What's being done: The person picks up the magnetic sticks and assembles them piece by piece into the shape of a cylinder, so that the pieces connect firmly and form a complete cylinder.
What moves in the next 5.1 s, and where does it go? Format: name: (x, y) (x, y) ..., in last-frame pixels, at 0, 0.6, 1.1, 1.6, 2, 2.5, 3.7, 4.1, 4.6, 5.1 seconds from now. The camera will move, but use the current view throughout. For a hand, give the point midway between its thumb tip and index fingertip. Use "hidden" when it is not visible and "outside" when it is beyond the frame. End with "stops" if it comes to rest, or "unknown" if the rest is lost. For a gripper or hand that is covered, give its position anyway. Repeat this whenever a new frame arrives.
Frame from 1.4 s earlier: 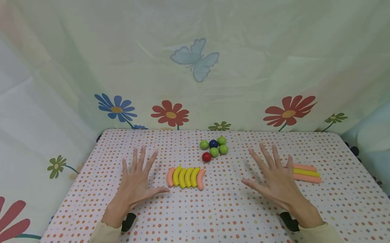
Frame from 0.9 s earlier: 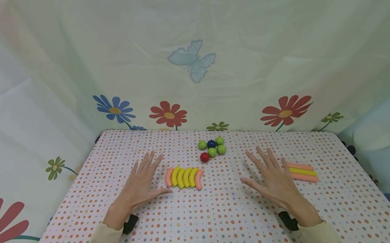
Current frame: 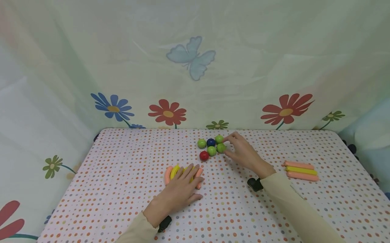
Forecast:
pink curved magnetic stick: (199, 177) (185, 174) (189, 171) (196, 176) (197, 171) (198, 172) (226, 178) (221, 176) (219, 168) (218, 168)
yellow curved magnetic stick: (174, 172) (161, 171) (160, 174) stops
pink curved magnetic stick: (168, 175) (155, 174) stops
green magnetic ball: (221, 148) (224, 149) (224, 154) (218, 164) (212, 167) (207, 171) (241, 178) (236, 177) (233, 172) (231, 173)
red magnetic ball: (204, 156) (204, 156) (204, 156) (204, 156) (204, 156) (204, 156) (204, 156) (203, 173) (205, 174) (206, 173)
left hand: (212, 186) (198, 183) (200, 175) (203, 178) (205, 174) (205, 174) (213, 157) (212, 174) (214, 176) (216, 175)
right hand: (232, 147) (229, 150) (229, 156) (224, 165) (218, 167) (213, 173) (245, 182) (240, 180) (237, 174) (236, 175)

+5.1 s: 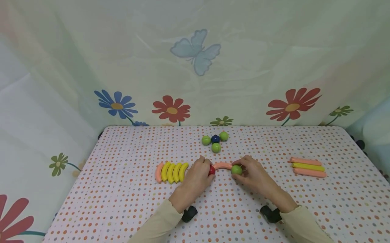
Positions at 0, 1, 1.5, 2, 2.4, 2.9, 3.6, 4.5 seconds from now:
pink curved magnetic stick: (222, 165) (228, 173) (235, 169) (227, 168) (224, 168) (222, 168) (240, 170) (251, 174)
yellow curved magnetic stick: hidden hidden (192, 171) (201, 171) (201, 169) (201, 169) (215, 173) (228, 174)
green magnetic ball: (236, 170) (239, 185) (247, 183) (237, 183) (233, 183) (233, 184) (251, 187) (264, 193)
red magnetic ball: (211, 170) (213, 172) (222, 166) (213, 167) (210, 167) (210, 166) (228, 167) (242, 169)
left hand: (221, 172) (209, 171) (201, 172) (212, 173) (211, 171) (211, 172) (219, 157) (220, 154)
right hand: (241, 172) (235, 174) (244, 172) (236, 171) (231, 170) (228, 170) (243, 170) (246, 172)

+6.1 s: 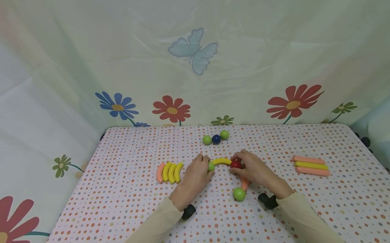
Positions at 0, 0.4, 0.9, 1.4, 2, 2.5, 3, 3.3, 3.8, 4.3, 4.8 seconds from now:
pink curved magnetic stick: (245, 183) (245, 183) (245, 183) (245, 184) (236, 189) (226, 193) (213, 192) (216, 193) (219, 195) stops
yellow curved magnetic stick: (222, 161) (222, 162) (223, 162) (223, 163) (224, 163) (228, 165) (228, 170) (225, 172) stops
yellow curved magnetic stick: (177, 172) (184, 174) (193, 176) (203, 176) (203, 175) (204, 171) (205, 168) (206, 168) (204, 171) stops
green magnetic ball: (239, 194) (238, 194) (238, 193) (238, 194) (240, 197) (217, 189) (205, 187) stops
red magnetic ball: (236, 164) (237, 165) (237, 165) (237, 166) (238, 168) (240, 175) (236, 182) (235, 183) stops
left hand: (220, 168) (197, 165) (203, 178) (212, 177) (214, 175) (216, 171) stops
right hand: (240, 167) (241, 167) (242, 168) (242, 169) (244, 203) (221, 193) (211, 190) (213, 185) (219, 165) (221, 166) (223, 167)

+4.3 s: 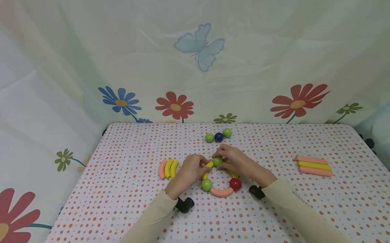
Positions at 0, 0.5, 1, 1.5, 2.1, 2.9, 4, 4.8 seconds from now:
pink straight magnetic stick: (316, 171) (316, 171) (316, 171) (316, 171) (316, 171) hidden (247, 177) (216, 149)
right hand: (224, 164) (225, 165) (243, 190) (228, 187) (212, 187) (290, 166) (250, 176) (224, 153)

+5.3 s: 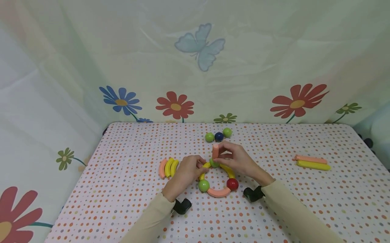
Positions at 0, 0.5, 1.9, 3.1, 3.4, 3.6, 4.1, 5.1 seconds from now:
pink straight magnetic stick: (311, 159) (311, 159) (281, 149) (235, 176) stops
yellow straight magnetic stick: (314, 165) (314, 165) (314, 165) (314, 165) (314, 165) (314, 165) (314, 166) (217, 147)
right hand: (222, 157) (232, 148) (287, 150) (242, 176) (248, 172) (272, 163) (319, 167) (226, 153)

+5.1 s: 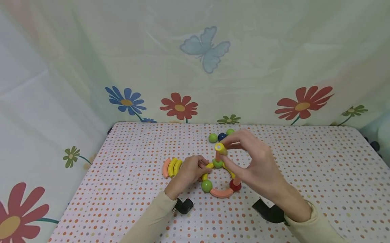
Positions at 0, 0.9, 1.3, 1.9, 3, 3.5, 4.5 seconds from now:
green magnetic ball: (230, 132) hidden hidden (231, 133) (243, 150) (239, 139) (220, 142)
yellow straight magnetic stick: (221, 148) (205, 179) stops
right hand: (230, 154) (212, 178) (223, 164) (239, 135) (247, 152) (245, 141) (226, 147)

